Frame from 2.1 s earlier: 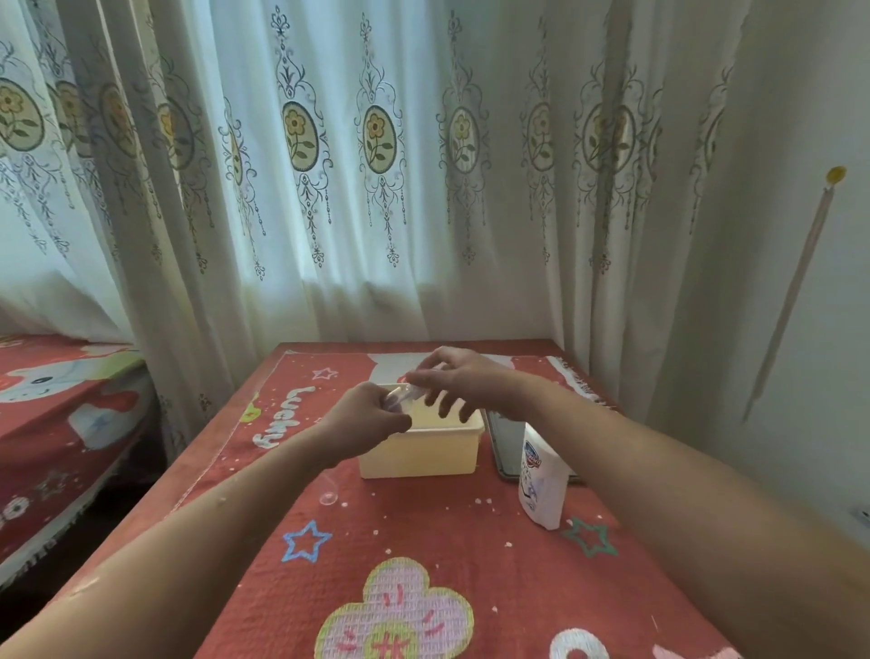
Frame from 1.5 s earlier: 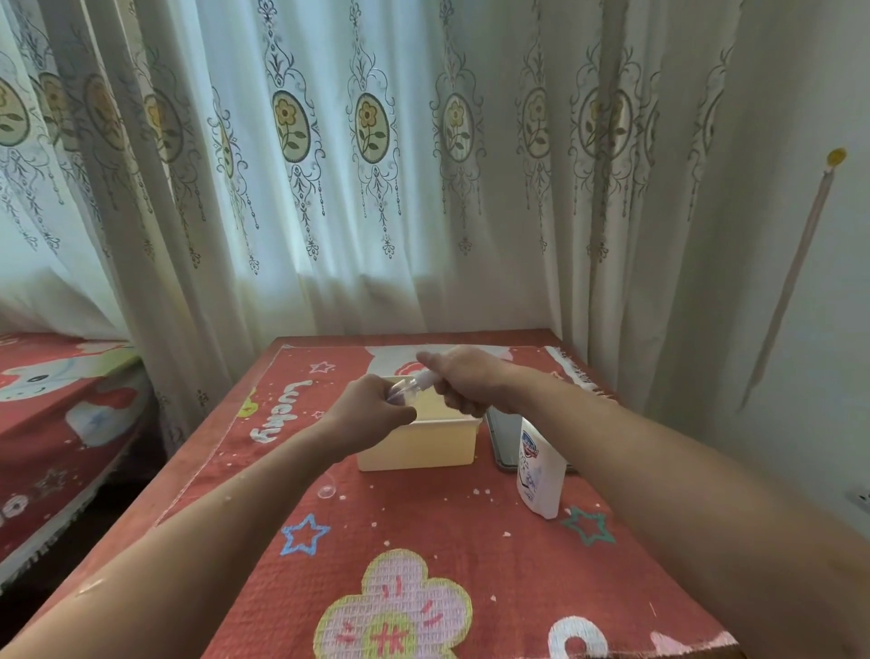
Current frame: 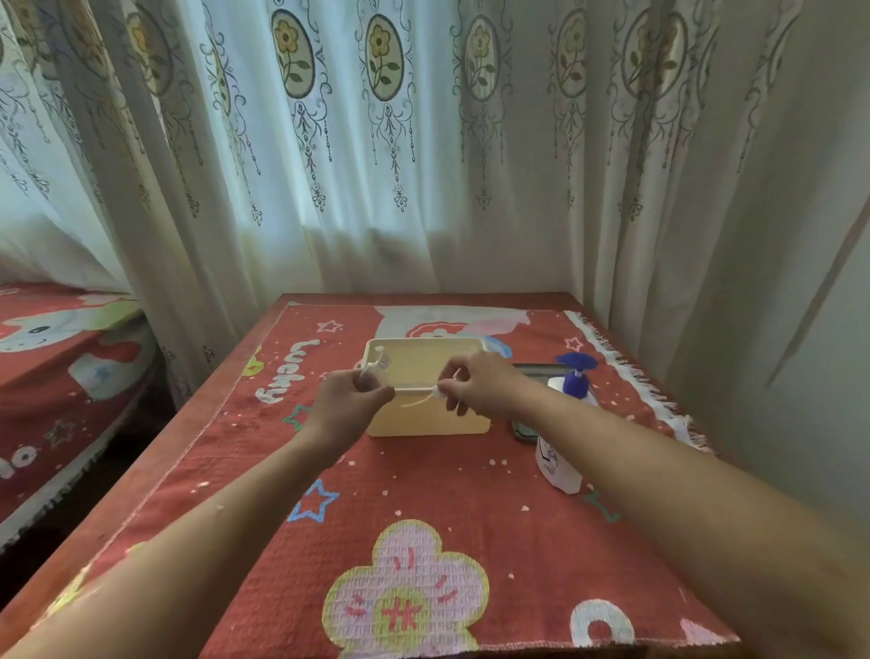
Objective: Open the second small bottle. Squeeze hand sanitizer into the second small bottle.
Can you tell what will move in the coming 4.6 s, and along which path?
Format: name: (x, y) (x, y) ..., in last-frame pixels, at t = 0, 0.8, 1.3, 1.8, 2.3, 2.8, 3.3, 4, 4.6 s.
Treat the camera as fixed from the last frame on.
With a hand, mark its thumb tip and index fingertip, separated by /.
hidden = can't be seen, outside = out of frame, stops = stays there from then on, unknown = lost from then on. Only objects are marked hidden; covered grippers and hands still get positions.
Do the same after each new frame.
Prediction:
small clear plastic bottle: (370, 376) (400, 415) (462, 402) (522, 381) (541, 380) (538, 374) stops
white spray cap with tube: (443, 390) (439, 454) (452, 456) stops
left hand: (392, 392)/(374, 405) (414, 423)/(413, 415) (475, 413)/(468, 407) (533, 394)/(531, 394) (559, 387)/(556, 387) (557, 375)/(539, 359) (548, 375)/(540, 359) (547, 384)/(539, 370) (552, 379)/(542, 367)
right hand: (443, 384)/(442, 389) (438, 452)/(447, 443) (478, 384)/(476, 368) (576, 332)/(568, 349) (579, 337)/(547, 370) (576, 348)/(551, 367) (583, 344)/(551, 375) (578, 350)/(548, 375) (582, 346)/(550, 368)

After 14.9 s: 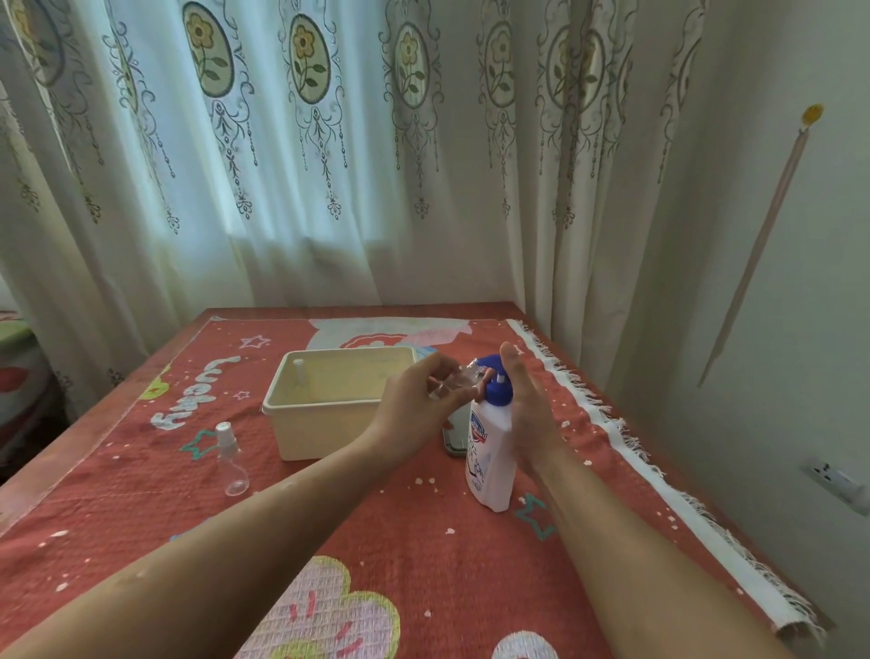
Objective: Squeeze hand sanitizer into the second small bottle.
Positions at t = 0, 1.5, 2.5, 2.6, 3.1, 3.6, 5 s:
right hand: (504, 344)/(470, 363) (499, 357)/(473, 377) (496, 347)/(473, 375) (498, 356)/(477, 380) (499, 352)/(474, 376) (501, 348)/(471, 367) (497, 351)/(471, 375)

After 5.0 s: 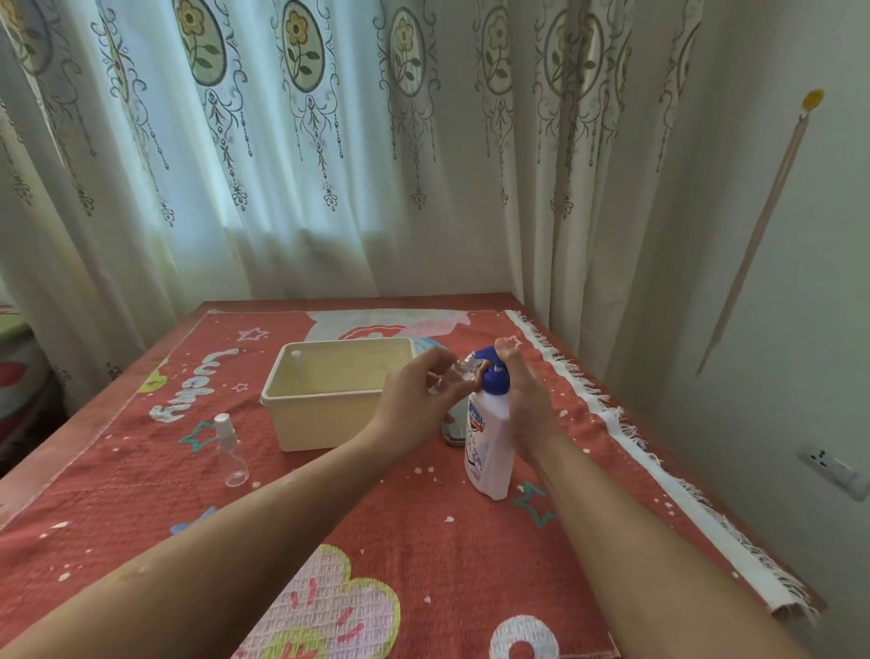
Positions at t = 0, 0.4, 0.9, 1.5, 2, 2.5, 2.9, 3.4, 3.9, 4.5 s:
small clear plastic bottle: (457, 374) (456, 371) (455, 377) (457, 375) (457, 377) (458, 374) (459, 376) (458, 380) (461, 376) (434, 380)
left hand: (472, 379)/(462, 366) (473, 375)/(464, 362) (472, 379)/(464, 370) (473, 379)/(464, 366) (474, 378)/(465, 368) (475, 378)/(465, 365) (476, 381)/(466, 370) (475, 383)/(468, 371) (480, 377)/(471, 363) (448, 382)/(440, 363)
right hand: (495, 340)/(469, 364) (499, 328)/(465, 354) (492, 344)/(469, 366) (494, 334)/(465, 365) (492, 343)/(467, 366) (494, 338)/(466, 362) (499, 332)/(464, 359) (500, 329)/(465, 363) (523, 335)/(472, 358) (529, 328)/(490, 350)

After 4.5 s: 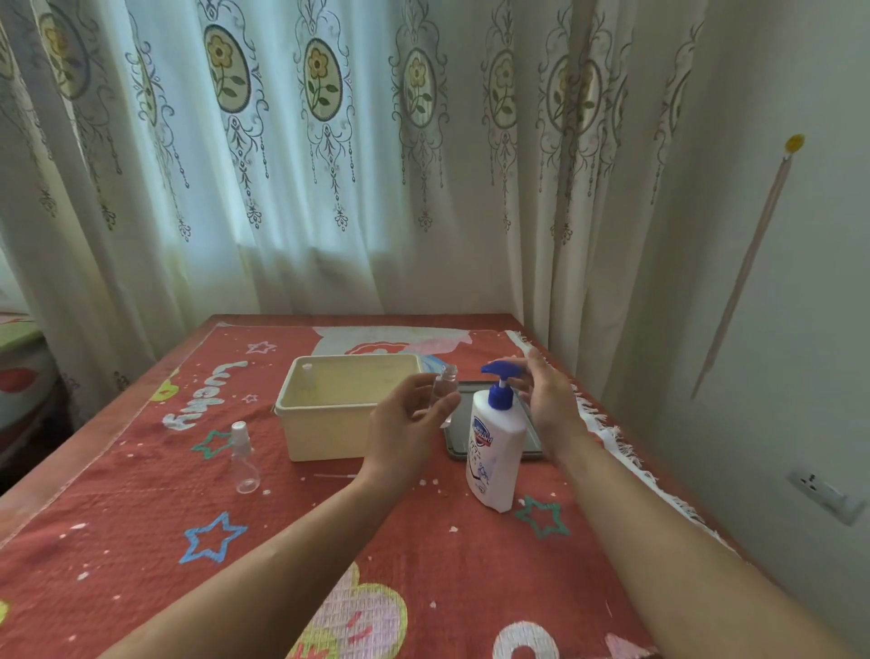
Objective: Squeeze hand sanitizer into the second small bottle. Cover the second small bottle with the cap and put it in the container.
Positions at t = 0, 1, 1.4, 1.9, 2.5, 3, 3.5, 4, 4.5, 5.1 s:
small clear plastic bottle: (443, 394) (324, 450) (313, 460) (306, 466) (302, 489) (314, 496) (312, 495) (315, 492) (317, 493) (324, 499)
white spray cap with tube: (353, 477) (353, 477) (364, 476) (383, 400) (353, 411) (335, 445) (337, 446) (337, 443) (344, 449) (346, 463)
left hand: (457, 396)/(449, 377) (338, 450)/(327, 433) (325, 464)/(316, 447) (320, 468)/(308, 451) (319, 489)/(312, 474) (329, 496)/(325, 474) (328, 495)/(330, 474) (329, 492)/(331, 473) (335, 491)/(333, 469) (339, 496)/(340, 478)
right hand: (532, 347)/(495, 367) (369, 447)/(386, 476) (358, 471)/(362, 462) (380, 400)/(370, 394) (349, 415)/(341, 409) (327, 458)/(322, 443) (333, 456)/(329, 448) (326, 454)/(325, 447) (314, 405)/(353, 427) (330, 436)/(368, 459)

